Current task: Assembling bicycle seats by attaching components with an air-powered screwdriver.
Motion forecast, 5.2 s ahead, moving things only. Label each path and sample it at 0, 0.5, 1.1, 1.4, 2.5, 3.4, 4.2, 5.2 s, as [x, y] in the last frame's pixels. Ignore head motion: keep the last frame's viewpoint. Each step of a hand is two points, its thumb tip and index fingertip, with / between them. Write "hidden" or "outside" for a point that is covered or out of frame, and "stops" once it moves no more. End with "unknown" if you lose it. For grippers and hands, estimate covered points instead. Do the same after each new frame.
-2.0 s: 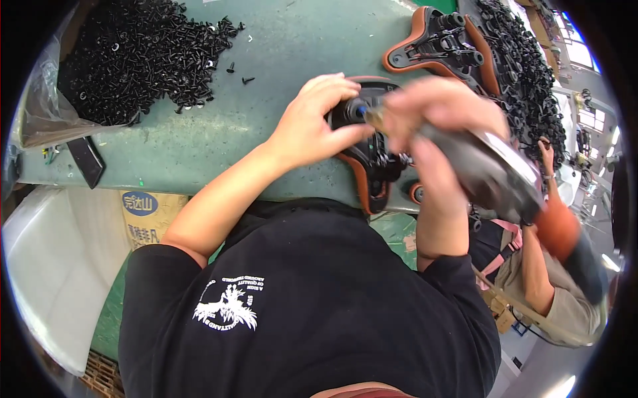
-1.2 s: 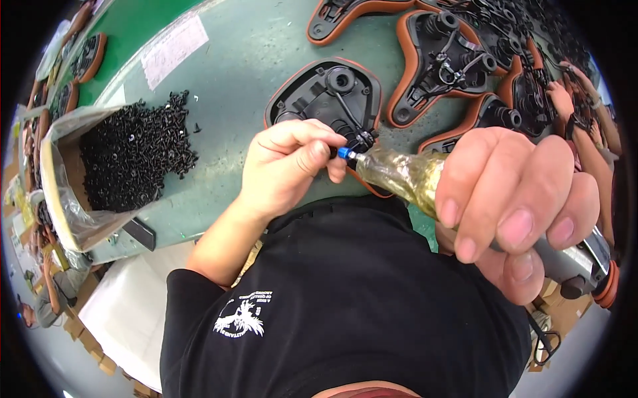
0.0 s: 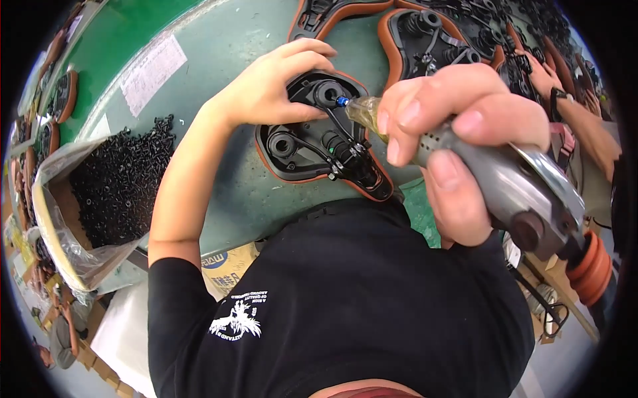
air-powered screwdriver: [483, 174] [417, 133] [462, 51] [352, 15] [473, 206] [445, 241] [422, 233] [276, 203]
black and brown bicycle seat: [319, 134] [312, 144] [175, 96] [70, 78] stops
black and brown bicycle seat: [334, 12] [334, 12] [334, 12] outside [296, 167] [296, 167] [308, 136] [305, 146]
small black screw: hidden hidden hidden hidden hidden [297, 203] [267, 193] hidden
left hand: [315, 108]/[334, 70] [328, 115]/[326, 93] [147, 86]/[135, 74] [184, 161]/[175, 149] [182, 169]/[178, 168] [318, 195]/[304, 156] [286, 133]/[245, 94] [289, 127]/[259, 109]
right hand: [441, 163]/[468, 121] [344, 115]/[350, 99] [412, 41]/[407, 4] [328, 18]/[332, 14] [438, 216]/[448, 166] [469, 307]/[493, 296] [454, 250]/[503, 232] [269, 199]/[262, 169]

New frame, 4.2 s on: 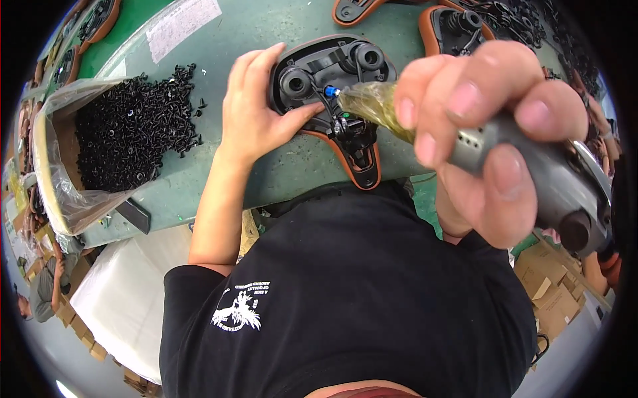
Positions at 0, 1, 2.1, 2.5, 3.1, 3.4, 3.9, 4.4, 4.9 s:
air-powered screwdriver: [493, 159] [305, 138] [284, 112] [293, 81] [446, 156] [498, 212] [546, 220] [546, 185] [449, 99]
black and brown bicycle seat: [337, 98] [329, 112] [343, 106] [346, 104] [337, 104] [337, 104] [337, 104] [337, 104] [333, 120]
small black screw: hidden hidden hidden hidden hidden [286, 108] [351, 152] [436, 76] hidden
left hand: [311, 97]/[278, 48] [315, 92]/[288, 67] [315, 87]/[293, 66] [316, 88]/[291, 70] [204, 110]/[199, 103] [267, 109]/[272, 98] [346, 159]/[363, 145] [354, 142]/[359, 72] [338, 91]/[343, 62]
right hand: [511, 199]/[585, 124] [297, 134]/[303, 89] [254, 96]/[248, 58] [258, 88]/[242, 63] [455, 175]/[467, 96] [521, 264]/[578, 239] [528, 269]/[584, 239] [521, 250]/[605, 211] [378, 81]/[395, 35]

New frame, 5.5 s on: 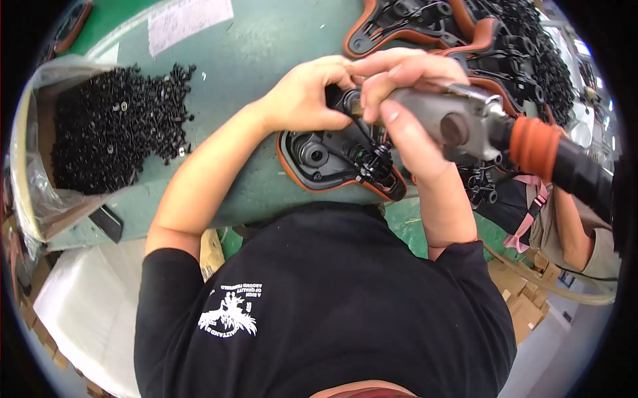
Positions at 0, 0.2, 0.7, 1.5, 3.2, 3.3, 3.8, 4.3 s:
air-powered screwdriver: [444, 119] [514, 170] [405, 41] [492, 206] [441, 149] [412, 148] [385, 134] [462, 207]
black and brown bicycle seat: [337, 147] [308, 120] hidden hidden hidden hidden hidden hidden
black and brown bicycle seat: [399, 25] [399, 25] [400, 4] [355, 133] [341, 124] [341, 126] [346, 132] [351, 124]
left hand: [344, 118]/[344, 93] [289, 94]/[292, 68] [195, 129]/[186, 118] [227, 116]/[229, 107] [328, 105]/[314, 84] [332, 108]/[319, 84] [335, 105]/[320, 82] [299, 126]/[291, 102]
right hand: [383, 102]/[398, 75] [478, 146]/[503, 112] [384, 26]/[390, 26] [454, 218]/[461, 186] [361, 121]/[387, 87] [335, 125]/[360, 87] [329, 111]/[350, 87] [433, 203]/[454, 168]

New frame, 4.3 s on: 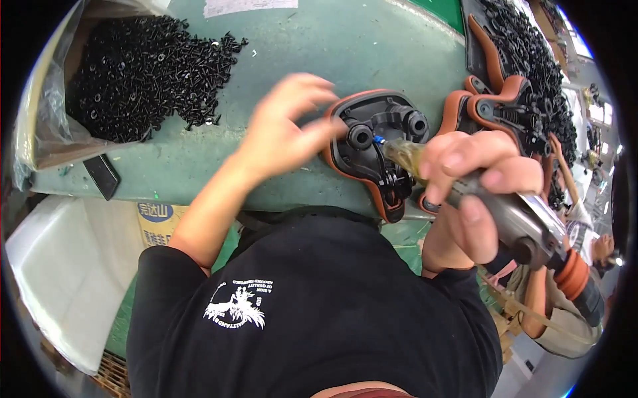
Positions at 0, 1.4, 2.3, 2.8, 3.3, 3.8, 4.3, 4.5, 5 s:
air-powered screwdriver: [493, 209] [525, 240] [518, 218] [496, 175] [491, 146] [489, 130] [541, 204] [523, 163] [484, 126]
black and brown bicycle seat: [377, 144] [377, 144] [379, 152] [376, 152] [378, 154] [379, 156] [371, 126] outside outside
black and brown bicycle seat: hidden [501, 122] [501, 122] [501, 122] [501, 122] [501, 122] [501, 122] [501, 122] [431, 94]
small black screw: hidden [404, 170] [490, 152] hidden hidden hidden hidden hidden hidden
left hand: [333, 126]/[332, 102] [395, 171]/[408, 161] [379, 127]/[404, 110] [386, 129]/[395, 109] [388, 126]/[396, 110] [392, 124]/[403, 105] [347, 94]/[369, 76] outside [217, 87]/[215, 82]
right hand: [468, 206]/[494, 178] [526, 271]/[554, 250] [491, 197]/[525, 189] [455, 144]/[480, 130] [452, 114]/[478, 103] [452, 114]/[476, 115] [537, 179]/[545, 167] [531, 146]/[534, 134] [468, 122]/[459, 83]

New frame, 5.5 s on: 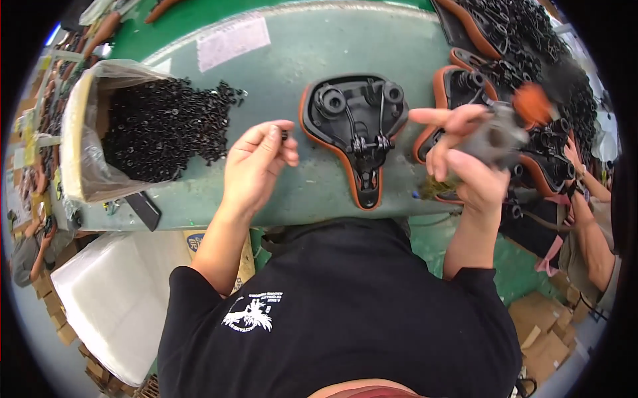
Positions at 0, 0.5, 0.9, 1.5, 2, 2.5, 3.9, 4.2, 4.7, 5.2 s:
air-powered screwdriver: [483, 147] [494, 201] [506, 188] [490, 156] [425, 111] [358, 97] [347, 71] [375, 130] [487, 168] [511, 189]
small black screw: [284, 134] [355, 171] [407, 119] [393, 108] [310, 89] hidden hidden hidden hidden hidden
left hand: [274, 130]/[287, 125] [348, 167]/[362, 162] [346, 110]/[329, 72] [343, 106]/[333, 83] [334, 111]/[329, 85] [340, 119]/[329, 90] [344, 117]/[330, 94] [329, 155]/[318, 131] [277, 102]/[278, 96] [369, 174]/[380, 156]
right hand: [453, 156]/[452, 121] [496, 240]/[531, 189] [520, 243]/[550, 202] [506, 191]/[535, 123] [422, 120]/[404, 65] [355, 89]/[364, 45] [311, 81]/[308, 63] [352, 152]/[350, 106] [506, 204]/[528, 149] [523, 227]/[550, 171]

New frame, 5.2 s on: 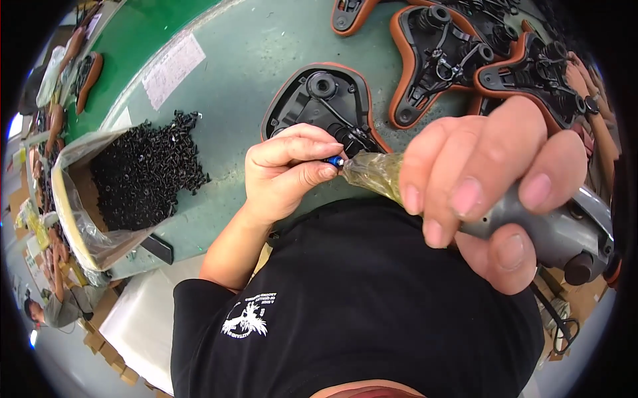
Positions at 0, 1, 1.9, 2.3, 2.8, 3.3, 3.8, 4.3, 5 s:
air-powered screwdriver: [488, 209] [360, 117] outside [371, 68] [446, 190] [410, 232] [409, 240] [365, 206] [253, 172]
black and brown bicycle seat: [321, 111] [313, 142] [89, 75] [89, 75] [89, 75] [89, 75] [89, 75] [89, 75] hidden
black and brown bicycle seat: [357, 10] [357, 10] [357, 10] [295, 52] [294, 118] [294, 118] [294, 118] [302, 121] [308, 125]
small black screw: hidden hidden hidden hidden [264, 162] [300, 180] [287, 182] [234, 167] hidden
left hand: [329, 171]/[333, 150] [333, 113]/[329, 90] [158, 91]/[147, 87] [195, 116]/[192, 116] [248, 168]/[266, 152] [295, 186]/[297, 169] [279, 177]/[300, 162] [275, 125]/[249, 113] [284, 127]/[247, 104]
right hand: [509, 261]/[560, 184] [313, 113]/[309, 97] outside [352, 95]/[347, 78] [464, 222]/[472, 143] [434, 267]/[459, 223] [418, 291]/[451, 275] [408, 249]/[403, 226] [258, 161]/[212, 131]

